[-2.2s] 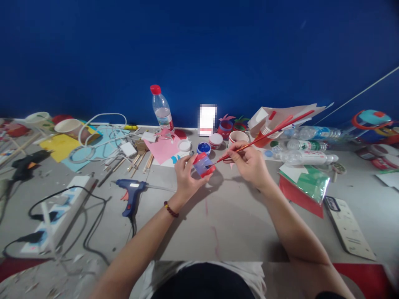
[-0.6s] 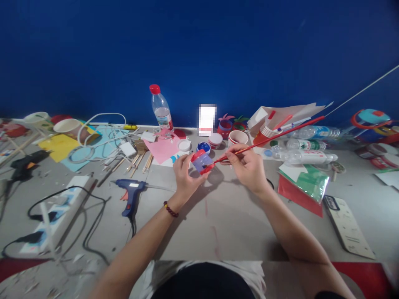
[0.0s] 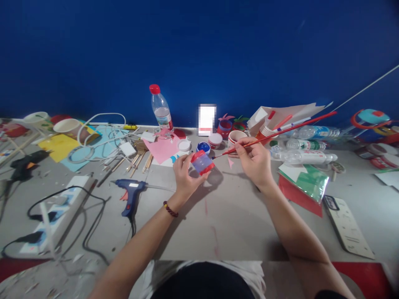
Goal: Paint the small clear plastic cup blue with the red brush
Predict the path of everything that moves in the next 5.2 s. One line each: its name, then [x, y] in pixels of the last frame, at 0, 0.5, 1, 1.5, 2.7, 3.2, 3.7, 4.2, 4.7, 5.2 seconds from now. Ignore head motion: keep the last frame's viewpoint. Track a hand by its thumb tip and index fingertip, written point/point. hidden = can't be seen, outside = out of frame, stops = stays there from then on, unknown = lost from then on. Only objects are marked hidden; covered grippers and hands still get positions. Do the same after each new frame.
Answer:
small clear plastic cup with red rims: [202, 164] [201, 164] [201, 161] [205, 162] [206, 161] [212, 163] [214, 163] [213, 164] [214, 169] [207, 163]
long red paintbrush: [273, 136] [260, 143] [283, 138] [298, 135] [279, 137] [255, 162] [242, 166] [242, 165] [256, 133] [226, 113]
left hand: [208, 170]/[195, 154] [207, 170]/[195, 154] [205, 169]/[193, 154] [204, 172]/[198, 155] [206, 171]/[198, 155] [210, 175]/[200, 154] [213, 176]/[203, 154] [213, 177]/[203, 155] [212, 181]/[207, 159] [208, 174]/[203, 156]
right hand: [235, 145]/[236, 147] [225, 154]/[224, 156] [239, 144]/[239, 147] [251, 143]/[252, 143] [238, 144]/[236, 148] [226, 162]/[225, 143] [222, 174]/[217, 145] [223, 175]/[218, 145] [228, 135]/[221, 137] [210, 124]/[210, 133]

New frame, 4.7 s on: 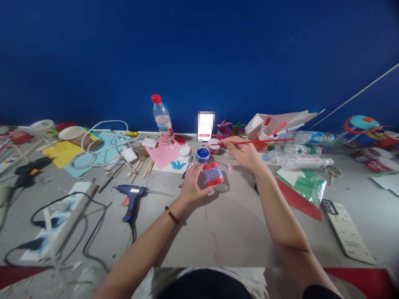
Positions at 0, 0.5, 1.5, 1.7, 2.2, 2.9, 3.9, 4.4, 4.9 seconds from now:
small clear plastic cup with red rims: [213, 174] [206, 169] stops
long red paintbrush: [249, 142] [223, 123] [220, 127] [219, 128] [220, 128] [217, 128] [219, 128] stops
left hand: [211, 186]/[206, 165] [207, 179]/[202, 162] [207, 178]/[204, 162] [206, 178]/[203, 161] [207, 178]/[204, 162] stops
right hand: [225, 143]/[219, 145] [209, 133]/[209, 141] [208, 135]/[206, 143] [208, 136]/[206, 142] [208, 135]/[207, 142] [207, 138]/[207, 144] [208, 138]/[207, 145] [208, 138]/[208, 145] [209, 136]/[208, 140]

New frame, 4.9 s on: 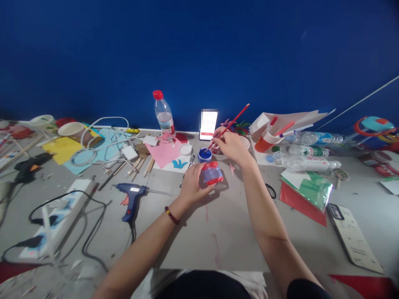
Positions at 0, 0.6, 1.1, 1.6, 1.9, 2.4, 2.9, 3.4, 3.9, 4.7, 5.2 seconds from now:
long red paintbrush: [228, 127] [222, 128] [219, 129] [220, 129] [222, 127] [220, 129] stops

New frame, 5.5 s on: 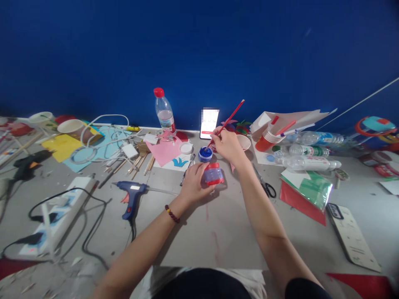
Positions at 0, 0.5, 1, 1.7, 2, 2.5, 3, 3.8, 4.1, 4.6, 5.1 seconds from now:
long red paintbrush: [225, 125] [223, 126] [223, 127] [269, 134] [283, 141] [270, 145] [275, 143] [273, 144] [282, 141] [273, 154] [273, 162]
right hand: [213, 135]/[210, 138] [214, 136]/[211, 138] [214, 137]/[211, 140] [248, 130]/[251, 135] [260, 145]/[258, 147] [249, 148]/[248, 150] [251, 148]/[250, 151] [246, 151]/[244, 153] [250, 148]/[250, 151] [238, 159]/[236, 162] [232, 166]/[229, 170]

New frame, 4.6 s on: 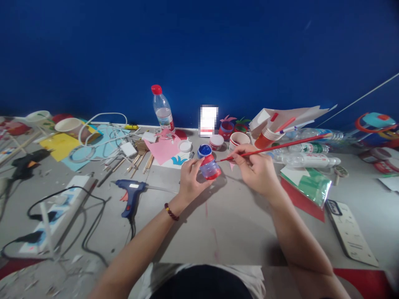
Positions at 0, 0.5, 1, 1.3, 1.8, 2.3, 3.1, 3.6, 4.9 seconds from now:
long red paintbrush: [270, 149] [269, 157] [264, 153] [271, 151] [268, 162] [275, 156] [267, 156] [276, 151] [281, 153]
right hand: [235, 154]/[233, 158] [229, 162]/[226, 165] [230, 159]/[227, 163] [236, 155]/[232, 160] [226, 165]/[222, 168] [234, 158]/[230, 161] [230, 162]/[228, 166] [238, 156]/[235, 160] [238, 155]/[235, 158]

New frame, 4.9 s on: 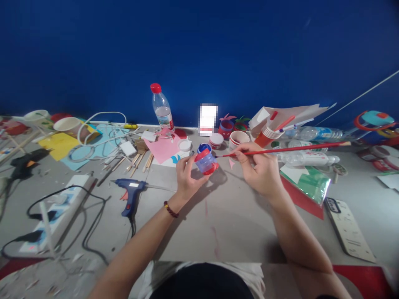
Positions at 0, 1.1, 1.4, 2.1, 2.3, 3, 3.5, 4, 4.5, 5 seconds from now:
long red paintbrush: [281, 150] [273, 151] [266, 158] [273, 157] [273, 159] [260, 169] [272, 163] [254, 187] [266, 169] [260, 180]
right hand: [238, 153]/[234, 156] [234, 153]/[232, 156] [228, 158]/[225, 159] [230, 157]/[227, 160] [232, 156]/[228, 158] [222, 166]/[217, 168] [230, 160]/[225, 161] [218, 173]/[211, 174] [225, 163]/[220, 166] [220, 170]/[215, 171]

